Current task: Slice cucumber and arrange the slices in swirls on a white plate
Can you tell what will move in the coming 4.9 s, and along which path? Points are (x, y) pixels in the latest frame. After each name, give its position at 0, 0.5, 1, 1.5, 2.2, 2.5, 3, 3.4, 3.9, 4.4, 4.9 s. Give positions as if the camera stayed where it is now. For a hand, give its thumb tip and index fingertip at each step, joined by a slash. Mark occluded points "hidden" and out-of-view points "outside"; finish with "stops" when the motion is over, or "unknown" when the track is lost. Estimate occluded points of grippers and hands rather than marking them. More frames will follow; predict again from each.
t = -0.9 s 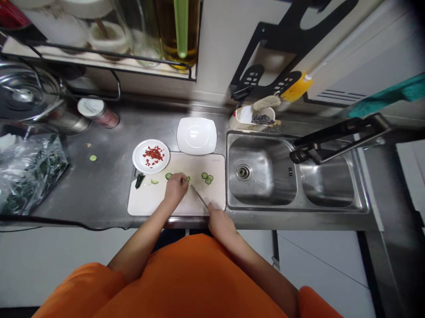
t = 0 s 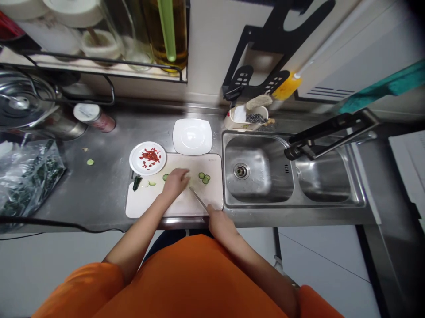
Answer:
kitchen knife with black handle: (200, 201) (201, 202) (200, 199) (198, 193) (193, 192) (193, 192) (192, 192) (196, 196) (198, 197) (199, 199) (199, 200)
cucumber slice: (201, 175) (202, 176) (184, 180) (183, 179) (184, 179) (184, 179) (183, 179) (184, 179) (167, 177) stops
left hand: (187, 176)/(189, 171) (199, 177)/(201, 176) (182, 179)/(185, 180) (181, 183)/(182, 178) (182, 181)/(183, 177) (181, 181)/(183, 177) (181, 181)/(183, 177) (183, 180)/(183, 180) (162, 176)/(162, 176) (200, 179)/(204, 178) (202, 180)/(204, 182)
right hand: (216, 219)/(209, 213) (216, 220)/(209, 214) (216, 218)/(209, 211) (211, 211)/(205, 204) (205, 207)/(199, 202) (205, 206)/(199, 201) (203, 207)/(197, 201) (209, 214)/(203, 207) stops

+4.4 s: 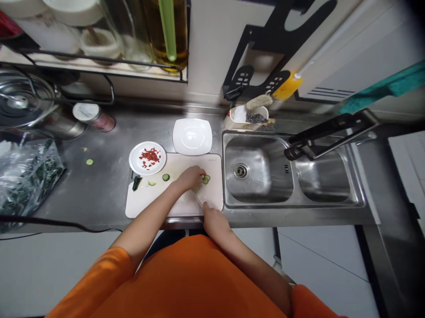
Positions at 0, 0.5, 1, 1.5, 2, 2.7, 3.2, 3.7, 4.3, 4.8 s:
kitchen knife with black handle: (199, 200) (199, 201) (200, 195) (199, 192) (196, 191) (195, 191) (194, 190) (199, 195) (199, 197) (201, 198)
cucumber slice: (205, 180) (205, 180) (183, 178) (184, 177) (185, 178) (185, 177) (185, 178) (179, 176) (165, 177) (165, 177)
left hand: (200, 179)/(204, 178) (202, 181)/(205, 182) (179, 177)/(185, 179) (183, 182)/(181, 177) (182, 181)/(184, 175) (182, 180)/(184, 175) (182, 180)/(184, 176) (178, 176)/(177, 177) (185, 174)/(188, 169) (206, 177)/(207, 177)
right hand: (212, 215)/(205, 209) (212, 215)/(205, 208) (215, 214)/(208, 207) (214, 210)/(207, 203) (207, 204)/(201, 199) (206, 203)/(201, 198) (205, 204)/(199, 199) (213, 214)/(206, 206) stops

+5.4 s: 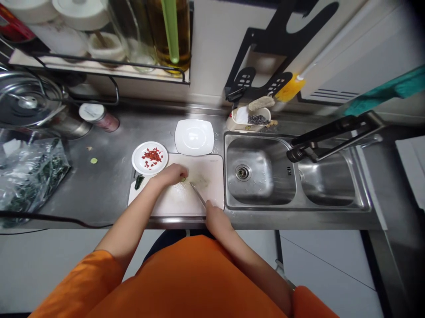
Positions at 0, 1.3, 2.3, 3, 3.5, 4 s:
kitchen knife with black handle: (201, 197) (197, 193) (194, 192) (199, 197) (202, 195) (221, 173)
right hand: (213, 215)/(207, 208) (208, 210)/(202, 202) (203, 205)/(198, 200) (212, 215)/(205, 206) (213, 211)/(206, 197) (218, 194)/(220, 179)

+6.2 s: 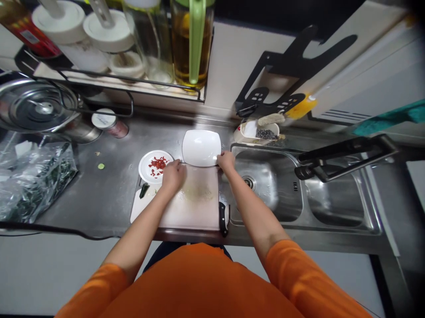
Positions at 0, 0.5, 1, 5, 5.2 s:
square white plate: (201, 148) (202, 148) (200, 185) (196, 192) (196, 192)
left hand: (181, 166)/(182, 163) (188, 158)/(184, 155) (181, 198)/(178, 195) (169, 194)/(167, 193) (175, 200)/(174, 196)
right hand: (221, 156)/(219, 156) (222, 156)/(220, 153) (220, 196)/(219, 191) unknown

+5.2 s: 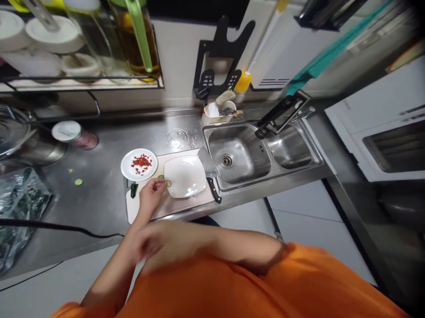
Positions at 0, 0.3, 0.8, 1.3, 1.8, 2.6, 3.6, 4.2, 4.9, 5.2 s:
cucumber slice: (168, 184) (182, 190) (194, 184) (190, 178) (183, 163) stops
left hand: (167, 182)/(165, 181) (182, 188)/(183, 187) (190, 178)/(191, 183) (190, 177)/(188, 176) (180, 162)/(181, 161) (178, 158)/(178, 158) (180, 168)/(183, 161) stops
right hand: (159, 250)/(161, 239) (199, 200)/(199, 202) (195, 183)/(196, 186) (194, 179)/(195, 181) (185, 167)/(185, 169) (186, 162)/(188, 165) (190, 170)/(183, 163) (191, 170)/(184, 163) stops

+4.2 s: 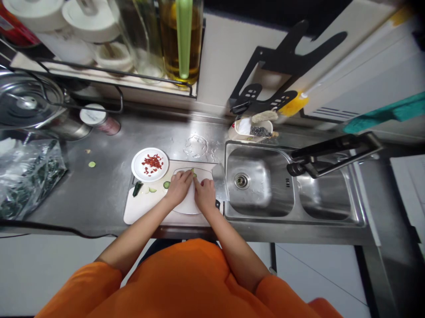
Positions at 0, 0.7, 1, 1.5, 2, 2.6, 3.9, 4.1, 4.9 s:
cucumber slice: (166, 185) (166, 185) (166, 185) (166, 184) (167, 184) (167, 184) (192, 191) (194, 190) (194, 177)
left hand: (189, 182)/(194, 173) (189, 182)/(194, 172) (189, 181)/(194, 173) (168, 179)/(171, 172) (166, 186)/(165, 182) (166, 184)/(164, 185) (191, 185)/(192, 190) (194, 188)/(195, 186) (193, 179)/(191, 175)
right hand: (199, 186)/(194, 176) (201, 184)/(194, 178) (201, 184)/(194, 177) (205, 187)/(198, 179) (201, 195)/(197, 192) (199, 196)/(196, 193) (196, 190)/(194, 191) (197, 189)/(196, 189) (200, 175)/(197, 176)

